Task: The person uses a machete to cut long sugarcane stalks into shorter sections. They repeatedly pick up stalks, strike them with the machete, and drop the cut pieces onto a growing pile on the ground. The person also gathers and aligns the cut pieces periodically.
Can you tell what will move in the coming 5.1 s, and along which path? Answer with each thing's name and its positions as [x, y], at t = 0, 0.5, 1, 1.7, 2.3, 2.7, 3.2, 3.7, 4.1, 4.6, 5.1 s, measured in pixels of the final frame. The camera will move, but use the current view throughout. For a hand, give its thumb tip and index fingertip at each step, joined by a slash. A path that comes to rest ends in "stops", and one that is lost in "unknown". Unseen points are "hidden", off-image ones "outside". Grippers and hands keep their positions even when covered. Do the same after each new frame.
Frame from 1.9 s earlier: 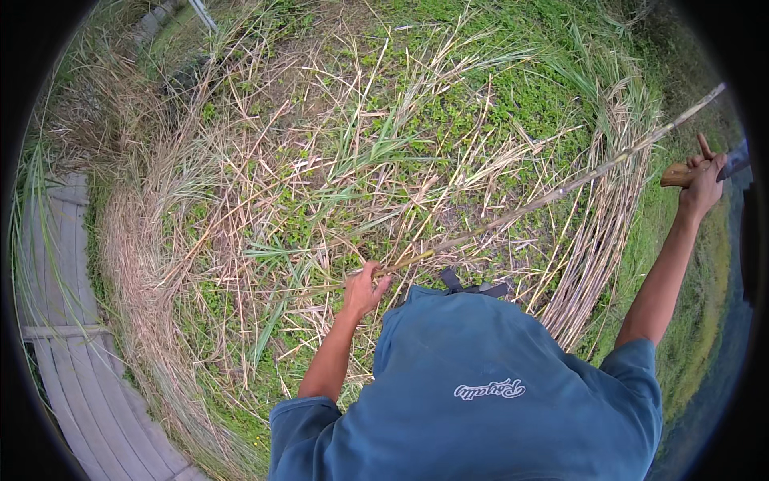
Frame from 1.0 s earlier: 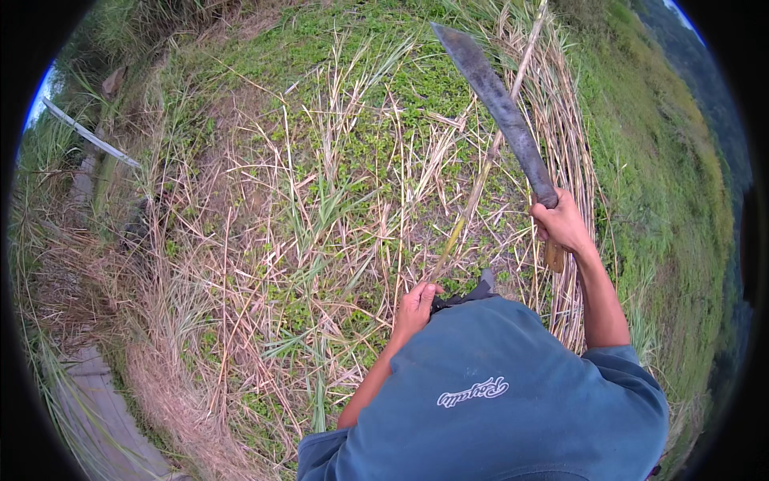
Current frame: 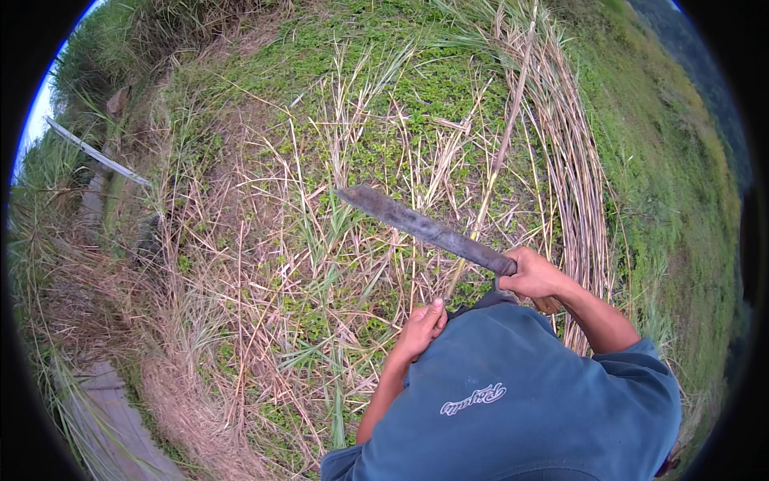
machete with wooden handle: [445, 238] [474, 194] [481, 161] [447, 235] [519, 110] [492, 142] [471, 167] [493, 128] [505, 125] [494, 161] [490, 210]
long sugarcane stalk: [495, 171] [511, 180] [491, 182] [495, 178] [484, 178] [460, 184] [465, 191] [466, 185] [488, 189] [492, 197] [492, 190]
left hand: [438, 299]/[440, 327] [444, 304]/[441, 330] [428, 307]/[430, 336] [432, 312]/[432, 343] [415, 328]/[419, 357] [405, 338]/[409, 350] [399, 340]/[396, 345] [397, 348]/[394, 352] [399, 349]/[393, 354] [407, 343]/[400, 348] [400, 343]/[397, 349]
right hand: [506, 269]/[512, 270] [522, 256]/[523, 257] [515, 233]/[517, 236] [505, 270]/[510, 271] [535, 187]/[540, 191] [533, 222]/[539, 225] [521, 235]/[526, 239] [536, 201]/[543, 204] [535, 196]/[540, 201] [526, 227]/[530, 231] [533, 255]/[535, 256]

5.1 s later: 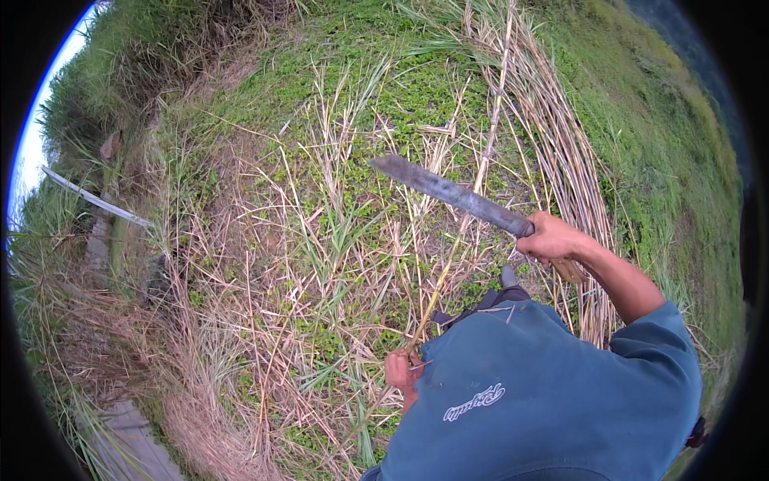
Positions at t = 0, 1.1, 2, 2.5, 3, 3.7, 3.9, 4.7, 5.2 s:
machete with wooden handle: [475, 204] [490, 99] [512, 91] [562, 140] [542, 94] [580, 103] [586, 108] [594, 115] [592, 115]
long sugarcane stalk: [478, 186] [482, 196] [497, 191] [519, 182] [504, 161] [523, 170] [528, 176] [524, 192] [524, 203]
left hand: [408, 348]/[406, 354] [461, 266]/[470, 260] [457, 274]/[463, 298] [445, 284]/[443, 314] [435, 280]/[442, 310] [496, 228]/[498, 240] [475, 220]/[484, 228] [480, 241]/[498, 251] [470, 240]/[483, 250]
right hand: [524, 242]/[527, 243] [487, 178]/[484, 177] [501, 157]/[512, 169] [524, 185]/[511, 201] [522, 136]/[496, 131] [537, 144]/[535, 150] [540, 149]/[538, 155] [545, 156]/[539, 156] [551, 157]/[537, 157]

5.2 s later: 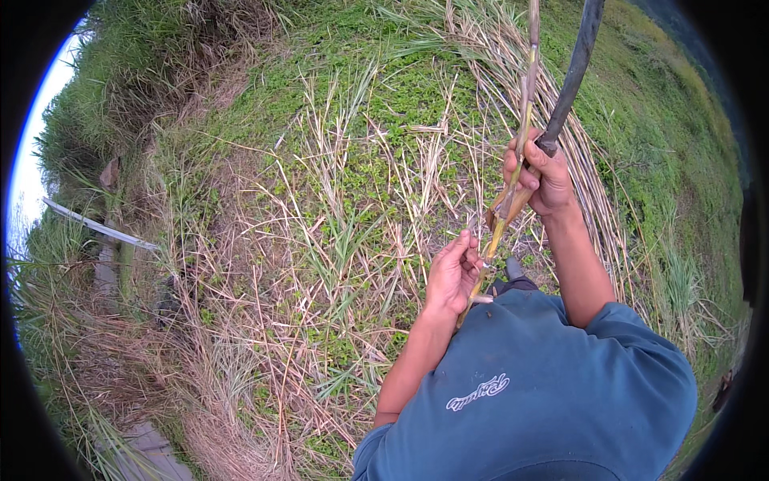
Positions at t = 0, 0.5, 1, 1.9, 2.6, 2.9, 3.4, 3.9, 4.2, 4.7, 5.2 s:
machete with wooden handle: [567, 96] [554, 92] [557, 98] [550, 73] [553, 24] [557, 16] [576, 21] [522, 24] [524, 27] [532, 34] [541, 25]
long sugarcane stalk: [511, 192] [503, 207] [504, 214] [499, 153] [536, 99] [540, 69] [545, 74] [534, 86] [526, 100] [527, 107] [532, 87]
left hand: [462, 234]/[476, 243] [466, 283]/[479, 290] [472, 272]/[487, 288] [504, 174]/[491, 166] [523, 104]/[531, 113] [539, 84]/[536, 88] [535, 82]/[542, 91] [528, 106]/[516, 101] [527, 118]/[522, 117] [517, 122]/[519, 129] [532, 91]/[532, 99]
right hand: [530, 144]/[517, 145] [526, 140]/[506, 139] [535, 142]/[510, 141] [511, 127]/[508, 130] [534, 66]/[530, 70] [542, 43]/[542, 52] [549, 51]/[552, 60] [532, 70]/[535, 77] [524, 76]/[531, 87] [527, 79]/[533, 90] [535, 62]/[534, 70]

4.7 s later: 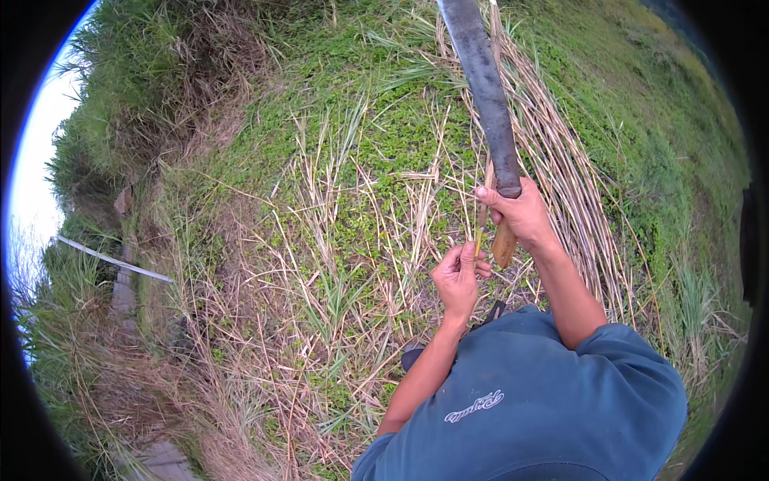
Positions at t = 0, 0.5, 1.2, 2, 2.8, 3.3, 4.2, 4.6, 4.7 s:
machete with wooden handle: [493, 111] [506, 93] [557, 66] [589, 97] [576, 104] [591, 63] [588, 60] [580, 62] [581, 62]
long sugarcane stalk: [481, 224] [488, 196] [514, 196] [520, 207] [521, 190] [523, 193] [532, 195] [524, 202] [523, 203]
left hand: [465, 245]/[473, 246] [488, 202]/[492, 205] [507, 177]/[523, 191] [525, 222]/[510, 206] [518, 204]/[511, 198] [515, 190]/[521, 208] [483, 154]/[491, 168] [516, 188]/[520, 198] [513, 189]/[516, 197]
right hand: [479, 190]/[490, 200] [491, 163]/[495, 166] [537, 109]/[534, 113] [565, 138]/[550, 134] [541, 164]/[541, 170] [565, 91]/[552, 88] [561, 85]/[552, 89] [555, 86]/[551, 94] [554, 86]/[551, 93]

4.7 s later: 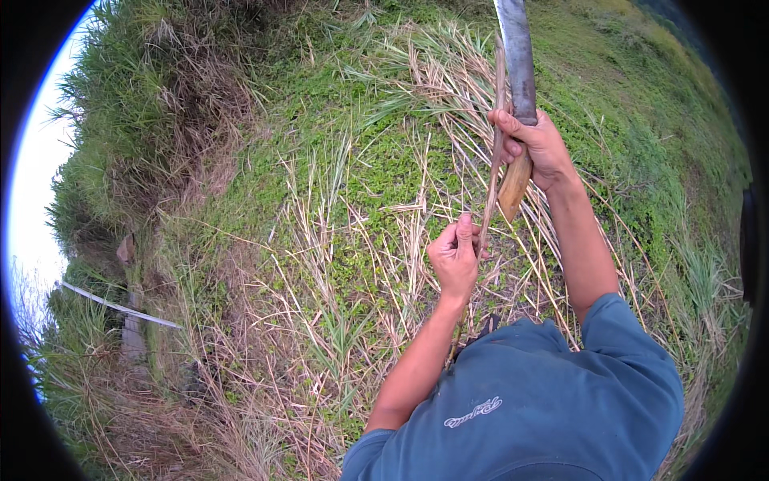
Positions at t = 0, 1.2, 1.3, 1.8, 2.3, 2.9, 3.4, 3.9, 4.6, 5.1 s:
machete with wooden handle: [521, 82] [524, 95] [525, 97] [533, 99] [529, 97] [540, 103] [539, 72] [573, 98] [512, 61] [512, 58]
long sugarcane stalk: [483, 234] [489, 231] [491, 231] [495, 229] [501, 206] [490, 220] [496, 222] [482, 226] [471, 230] [479, 229]
left hand: [475, 221]/[481, 227] [493, 243]/[485, 239] [493, 240]/[486, 235] [479, 224]/[482, 232] [503, 195]/[498, 188] [497, 123]/[514, 131] [510, 120]/[522, 130] [502, 111]/[501, 120] [458, 125]/[477, 138] [465, 148]/[483, 160]
right hand: [496, 115]/[497, 121] [500, 116]/[505, 123] [501, 116]/[506, 123] [510, 117]/[510, 124] [516, 119]/[506, 127] [525, 133]/[515, 137] [514, 102]/[513, 107] [535, 125]/[532, 136] [482, 88]/[480, 85] [480, 82]/[477, 86]

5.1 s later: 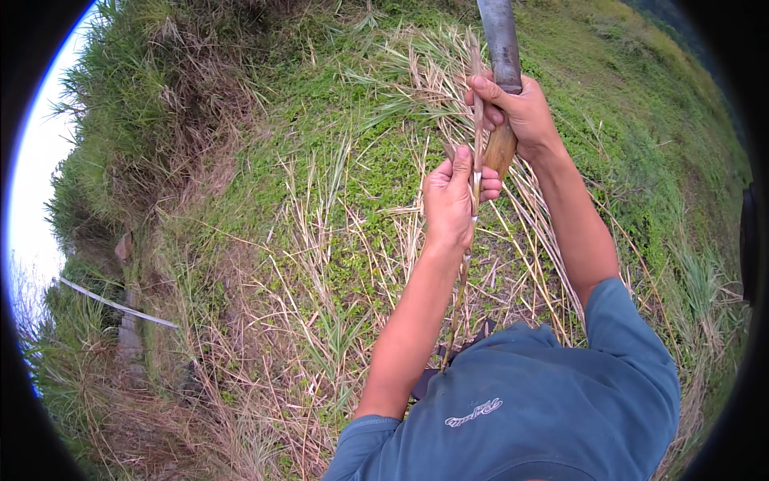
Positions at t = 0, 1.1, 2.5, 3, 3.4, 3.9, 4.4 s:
machete with wooden handle: [505, 60] [535, 66] [429, 108] outside [471, 114] [464, 134] [437, 140]
long sugarcane stalk: [472, 226] [469, 229] [427, 328] [429, 338] [432, 281] [452, 270] [436, 267]
left hand: [459, 148]/[476, 159] [468, 237]/[479, 242] [431, 323]/[427, 323] [422, 393]/[418, 395] [437, 304]/[432, 308] [451, 293]/[446, 287] [442, 282]/[430, 273]
right hand: [473, 83]/[471, 88] [519, 97]/[525, 99] [424, 137]/[423, 146] outside/[419, 3] [455, 137]/[453, 140] [453, 162]/[458, 165] [425, 159]/[428, 169]

